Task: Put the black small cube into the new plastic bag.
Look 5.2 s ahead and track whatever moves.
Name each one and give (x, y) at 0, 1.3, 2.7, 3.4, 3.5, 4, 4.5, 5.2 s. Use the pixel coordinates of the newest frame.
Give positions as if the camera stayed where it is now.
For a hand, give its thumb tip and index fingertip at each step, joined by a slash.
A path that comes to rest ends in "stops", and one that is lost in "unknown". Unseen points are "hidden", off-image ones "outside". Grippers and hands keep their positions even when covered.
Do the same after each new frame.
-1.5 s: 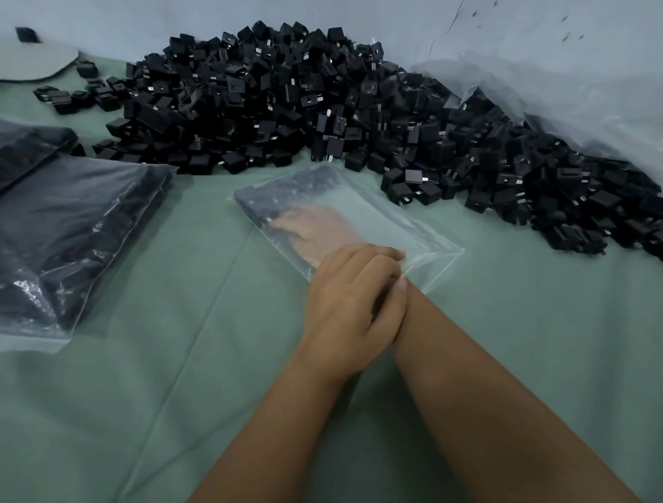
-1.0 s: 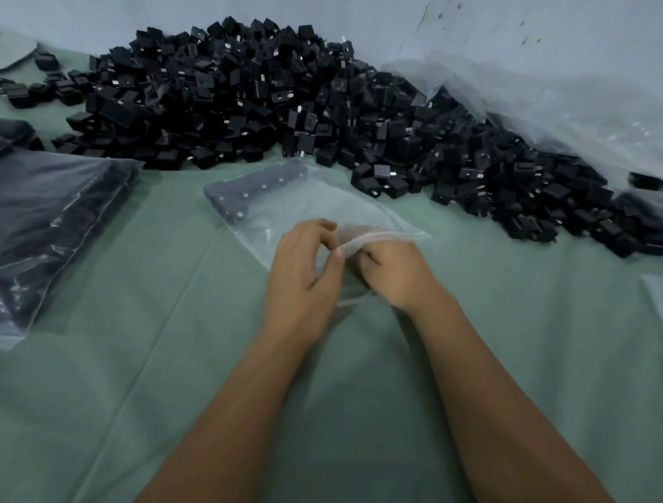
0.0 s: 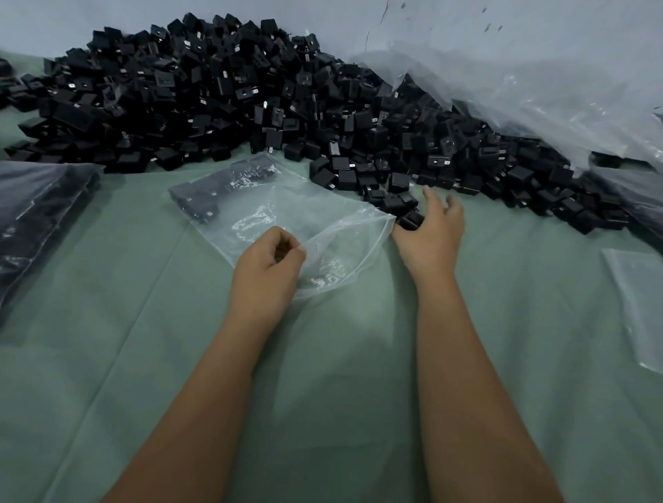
clear zip plastic bag: (282, 220) (280, 220) (267, 209) (262, 211) (261, 211) (268, 214) (280, 221) (280, 221)
black cube charger: (411, 220) (320, 271) hidden hidden hidden hidden hidden hidden
black cube charger: hidden (394, 204) (394, 204) (394, 204) (394, 204) (394, 204) (394, 204) (394, 219)
left hand: (300, 246)/(299, 257) (293, 244)/(292, 251) (314, 248)/(312, 257) (318, 247)/(316, 259) (316, 246)/(314, 258) (307, 243)/(304, 251) (295, 249)/(294, 257) (297, 251)/(300, 259)
right hand: (396, 219)/(423, 190) (335, 283)/(328, 289) unknown

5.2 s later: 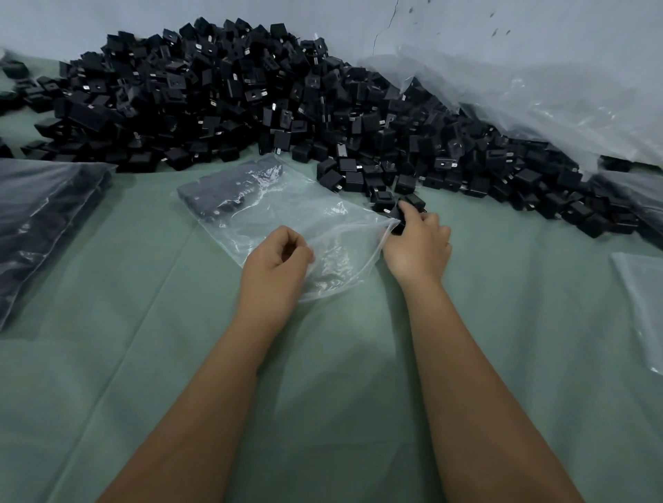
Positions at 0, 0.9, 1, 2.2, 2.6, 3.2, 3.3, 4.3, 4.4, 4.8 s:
clear zip plastic bag: (288, 220) (284, 213) (283, 212) (285, 212) (282, 212) (274, 205) (273, 204) (273, 208) (274, 211) (287, 218)
black cube charger: (401, 220) (342, 244) (325, 241) (323, 247) (323, 240) hidden hidden hidden hidden hidden
left hand: (305, 250)/(307, 258) (296, 243)/(297, 250) (287, 239)/(289, 243) (300, 239)/(300, 247) (319, 250)/(319, 255) (323, 248)/(322, 258) (323, 247)/(322, 256) (319, 240)/(316, 247) (318, 238)/(312, 246) (299, 242)/(296, 252)
right hand: (389, 224)/(403, 199) (326, 241)/(345, 238) (316, 252)/(333, 246) (332, 257)/(315, 243) (317, 274)/(306, 260) unknown

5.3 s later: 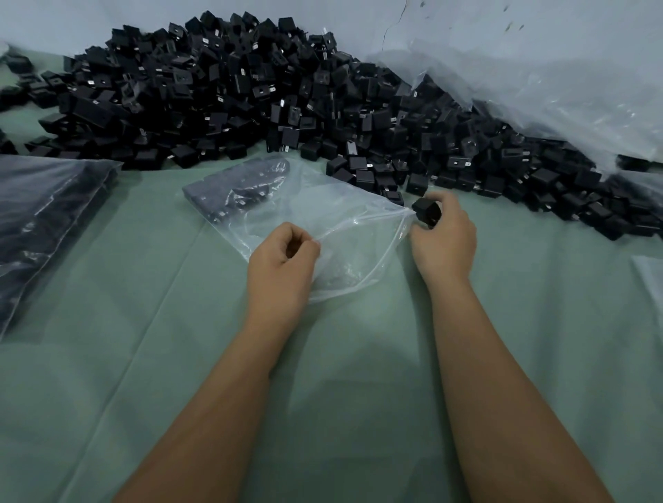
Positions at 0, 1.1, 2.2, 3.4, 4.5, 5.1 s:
clear zip plastic bag: (298, 220) (297, 222) (287, 213) (294, 225) (248, 275) (252, 270)
black cube charger: (426, 212) (351, 271) hidden hidden hidden hidden
black cube charger: hidden (392, 201) (392, 201) (392, 201) (392, 201) (396, 215)
left hand: (312, 244)/(310, 254) (313, 247)/(316, 257) (340, 251)/(337, 262) (308, 226)/(317, 203) (293, 284)/(304, 259) (277, 203)/(279, 174)
right hand: (421, 219)/(424, 196) (359, 284)/(343, 282) unknown

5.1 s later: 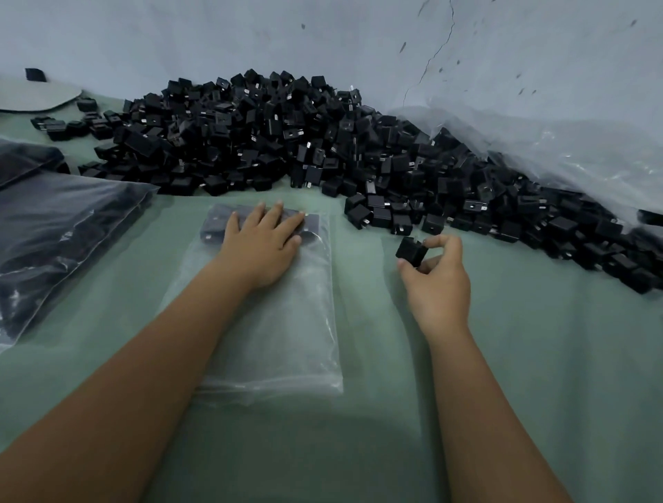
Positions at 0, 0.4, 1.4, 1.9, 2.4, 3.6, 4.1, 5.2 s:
clear zip plastic bag: (265, 296) (292, 277) (272, 277) (280, 273) (284, 266) (287, 265) (286, 256) (299, 278)
black cube charger: (411, 251) (400, 245) (305, 286) (281, 325) hidden (311, 266) (307, 238) (328, 245)
left hand: (296, 232)/(301, 206) (320, 218)/(320, 195) (311, 316)/(319, 316) (305, 272)/(300, 276) (301, 265)/(299, 271) (321, 291)/(326, 288) (320, 277)/(321, 274) (232, 259)/(239, 233)
right hand: (403, 256)/(424, 245) (392, 247)/(412, 239) (298, 283)/(310, 268) (290, 305)/(299, 317) (303, 326)/(288, 310) (275, 314)/(298, 275) (272, 283)/(273, 276) (295, 272)/(327, 238)

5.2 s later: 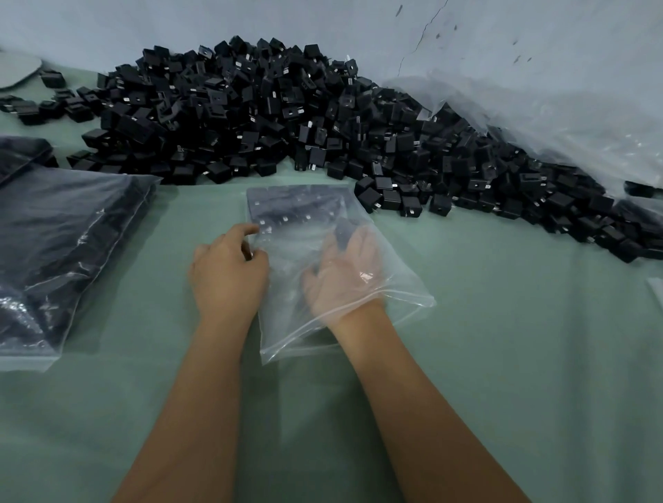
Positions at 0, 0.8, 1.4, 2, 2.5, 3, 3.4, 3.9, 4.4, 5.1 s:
clear zip plastic bag: (321, 268) (325, 266) (320, 266) (327, 268) (312, 258) (314, 258) (317, 251) stops
black cube charger: (346, 232) (343, 217) (339, 202) (339, 202) (339, 202) (339, 202) (339, 202) hidden hidden hidden
black cube charger: hidden hidden hidden hidden hidden (396, 220) (423, 220) (320, 315) (321, 300) (282, 258)
left hand: (255, 253)/(258, 226) (252, 256)/(264, 231) (243, 254)/(252, 226) (270, 248)/(278, 235) (267, 238)/(270, 219) (259, 234)/(272, 223) (349, 329)/(347, 287) (306, 268)/(308, 271) (299, 252)/(320, 249) (245, 259)/(242, 229)
right hand: (317, 262)/(344, 226) (326, 244)/(340, 230) (312, 262)/(320, 236) (351, 218)/(342, 212) (359, 185)/(359, 159) (391, 226)/(383, 206) (414, 228)/(429, 206) (325, 323)/(313, 289) (317, 302)/(314, 288) (288, 279)/(281, 274)

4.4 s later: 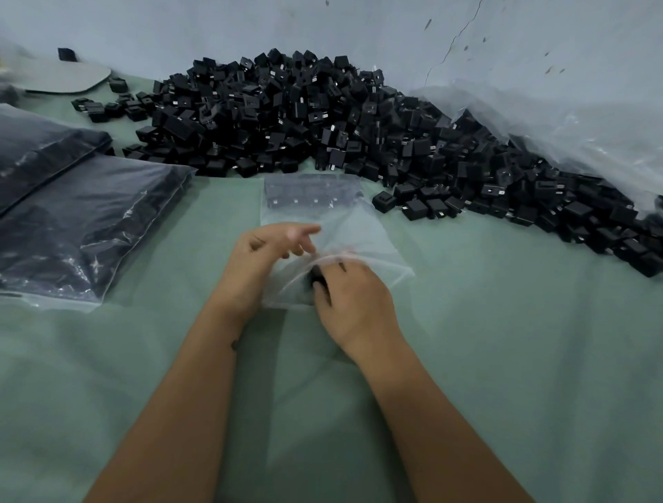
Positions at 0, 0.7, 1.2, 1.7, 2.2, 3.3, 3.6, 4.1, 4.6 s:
black cube charger: (318, 277) (289, 239) (273, 211) stops
black cube charger: (415, 209) (415, 209) (415, 209) (415, 209) (415, 209) (399, 216) (269, 283) (303, 286) (304, 262)
left hand: (300, 230)/(321, 231) (259, 240)/(259, 215) (253, 245)/(281, 222) (249, 249)/(276, 234) (290, 227)/(305, 221) (328, 304)/(337, 252) (293, 277)/(300, 280) (309, 257)/(312, 251) (240, 241)/(254, 229)
right hand: (318, 282)/(317, 270) (294, 260)/(290, 257) (277, 238)/(277, 233) (331, 257)/(342, 275) (441, 205)/(450, 179) (393, 227)/(410, 203) (272, 285)/(275, 260) (286, 292)/(307, 283) (303, 287)/(315, 302)

